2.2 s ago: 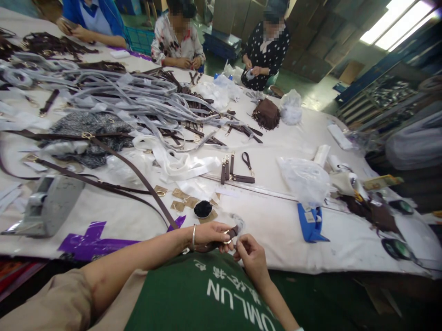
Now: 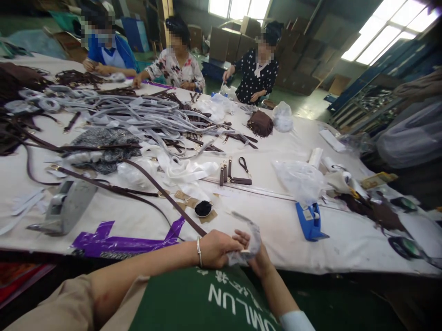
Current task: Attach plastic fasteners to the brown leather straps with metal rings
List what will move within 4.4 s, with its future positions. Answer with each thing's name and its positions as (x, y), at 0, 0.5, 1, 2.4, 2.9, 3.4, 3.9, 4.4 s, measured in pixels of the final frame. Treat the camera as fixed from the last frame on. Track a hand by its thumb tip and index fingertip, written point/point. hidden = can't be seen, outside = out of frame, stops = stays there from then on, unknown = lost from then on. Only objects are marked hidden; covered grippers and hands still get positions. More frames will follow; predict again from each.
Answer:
long brown leather strap: (160, 190) (150, 188) (144, 190) stops
brown leather strap with clasp: (153, 205) (153, 205) (153, 205) (153, 205) (153, 205) (153, 205) (207, 208) (217, 210)
translucent plastic sleeve: (251, 243) (261, 220) (234, 223) (236, 220) stops
translucent plastic sleeve: hidden hidden hidden (204, 173) (209, 206) (247, 217) (288, 229) (270, 223)
left hand: (232, 258)/(243, 254) (206, 231)/(206, 234) unknown
right hand: (260, 227)/(243, 232) (327, 195)/(328, 187) (249, 212)/(248, 213) (213, 181)/(216, 184) (222, 219)/(222, 221) unknown

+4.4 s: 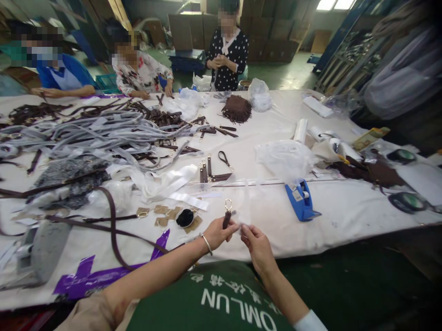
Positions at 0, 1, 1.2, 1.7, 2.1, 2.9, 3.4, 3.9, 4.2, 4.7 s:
translucent plastic sleeve: (240, 227) (251, 244) (249, 241) (247, 240) (244, 240) (242, 238) (243, 240) (243, 244) (244, 250) (254, 256)
left hand: (239, 226)/(235, 230) (227, 276)/(236, 268) (224, 272)/(233, 265) (227, 258)/(230, 257) (224, 253)/(230, 249) (220, 254)/(229, 243) (221, 253)/(229, 245) (230, 253)/(229, 262) (231, 258)/(230, 267) (234, 271)/(234, 273)
right hand: (245, 228)/(244, 227) (255, 245)/(255, 244) (252, 241)/(252, 242) (251, 239)/(248, 240) (252, 238)/(251, 238) (247, 237)/(246, 237) (249, 239)/(247, 238) (242, 247)/(239, 247) (239, 257)/(236, 252) (249, 267)/(246, 265)

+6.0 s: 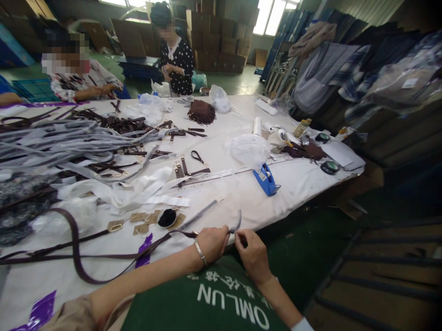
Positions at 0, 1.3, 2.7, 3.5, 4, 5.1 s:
brown leather strap with clasp: (155, 245) (139, 256) (131, 258) (94, 268) (115, 260) (116, 263)
translucent plastic sleeve: (237, 224) (223, 230) (219, 239) (223, 241) (202, 229) (210, 233)
left hand: (229, 237)/(225, 237) (218, 241)/(212, 246) (211, 243)/(214, 241) (167, 257)/(169, 263) (168, 246)/(171, 243) (187, 252)/(190, 253)
right hand: (238, 237)/(235, 237) (221, 237)/(224, 241) (211, 245)/(215, 248) (279, 213)/(280, 209) (257, 229)/(262, 224) (191, 252)/(191, 252)

